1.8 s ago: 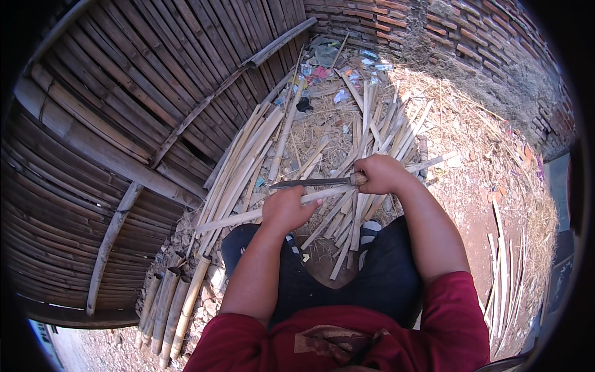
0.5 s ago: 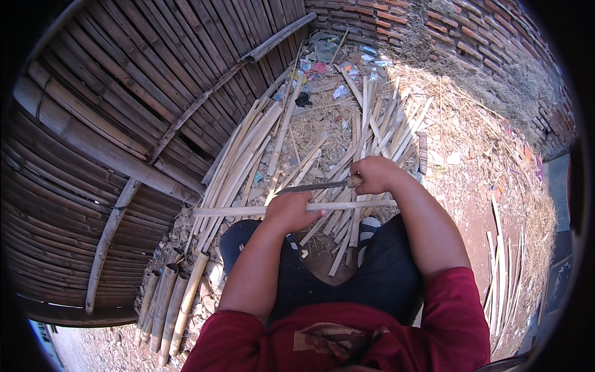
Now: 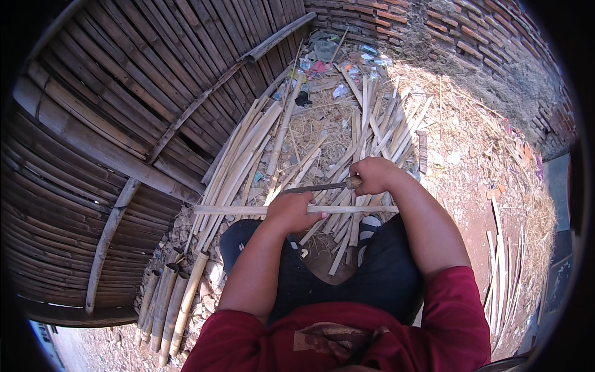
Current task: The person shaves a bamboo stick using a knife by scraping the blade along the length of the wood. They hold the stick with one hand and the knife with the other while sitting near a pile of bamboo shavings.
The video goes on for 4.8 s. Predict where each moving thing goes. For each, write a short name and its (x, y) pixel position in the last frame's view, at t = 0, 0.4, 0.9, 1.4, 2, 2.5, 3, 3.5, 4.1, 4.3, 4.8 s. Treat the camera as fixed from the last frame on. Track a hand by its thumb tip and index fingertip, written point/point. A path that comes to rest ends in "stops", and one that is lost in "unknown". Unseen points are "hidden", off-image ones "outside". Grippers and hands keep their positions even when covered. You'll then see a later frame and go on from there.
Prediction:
knife with wooden handle: (325, 187) (325, 188) (325, 188) (326, 188) (328, 190) (332, 192) (332, 191) (333, 190) (335, 171) (333, 168) (335, 161)
long pale bamboo strip: (311, 208) (311, 209) (311, 210) (312, 211) (312, 212) (311, 213) (312, 213) (310, 214) (305, 198) (305, 187) (306, 180)
left hand: (325, 216)/(309, 203) (326, 216)/(309, 205) (325, 218)/(309, 204) (325, 219)/(309, 205) (325, 221)/(309, 206) (325, 221)/(308, 204) (327, 220)/(308, 207) (324, 220)/(305, 203) (316, 205)/(295, 194) (313, 198)/(291, 189) (313, 190)/(290, 186)
right hand: (358, 197)/(357, 179) (358, 197)/(358, 180) (358, 198)/(357, 180) (357, 198)/(356, 179) (355, 197)/(355, 181) (354, 196)/(355, 180) (354, 196)/(354, 180) (356, 198)/(356, 177) (368, 184)/(367, 165) (366, 181)/(366, 161) (370, 175)/(369, 158)

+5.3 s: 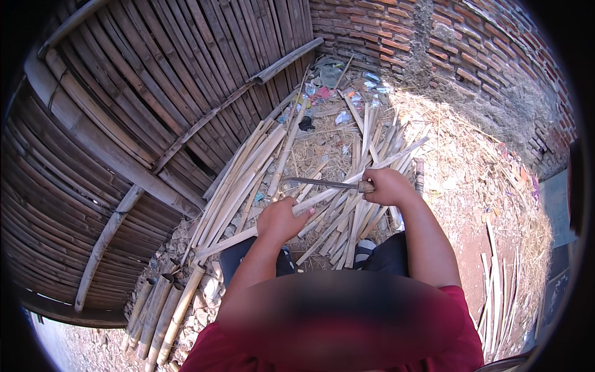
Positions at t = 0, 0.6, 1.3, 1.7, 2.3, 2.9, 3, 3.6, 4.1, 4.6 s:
knife with wooden handle: (337, 184) (331, 198) (329, 209) (329, 210) (332, 194) (335, 190) (331, 193) (336, 187) (333, 194) (331, 198)
long pale bamboo strip: (309, 202) (310, 213) (311, 225) (311, 226) (310, 217) (310, 208) (310, 209) (310, 208) (309, 220) (308, 221)
left hand: (314, 212)/(293, 207) (320, 223)/(301, 217) (324, 234)/(305, 227) (324, 235)/(306, 228) (319, 224)/(300, 216) (315, 216)/(296, 211) (315, 215)/(296, 210) (316, 215)/(298, 209) (321, 227)/(304, 218) (321, 229)/(304, 218)
right hand: (368, 198)/(367, 182) (360, 211)/(360, 193) (354, 218)/(352, 201) (353, 218)/(352, 201) (362, 207)/(359, 190) (366, 203)/(365, 187) (364, 205)/(363, 189) (367, 202)/(367, 186) (364, 207)/(363, 189) (362, 211)/(360, 193)

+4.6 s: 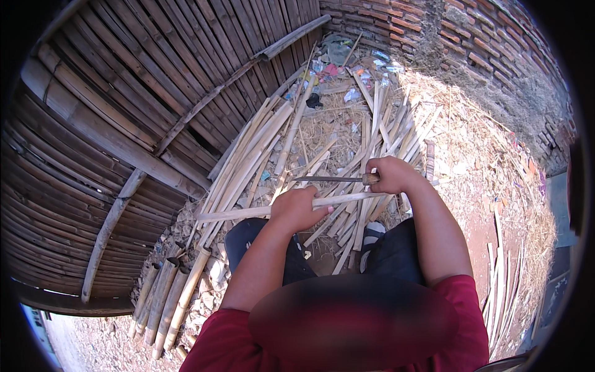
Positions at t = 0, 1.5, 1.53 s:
knife with wooden handle: (341, 179) (339, 191) (340, 191)
long pale bamboo strip: (317, 202) (319, 214) (319, 214)

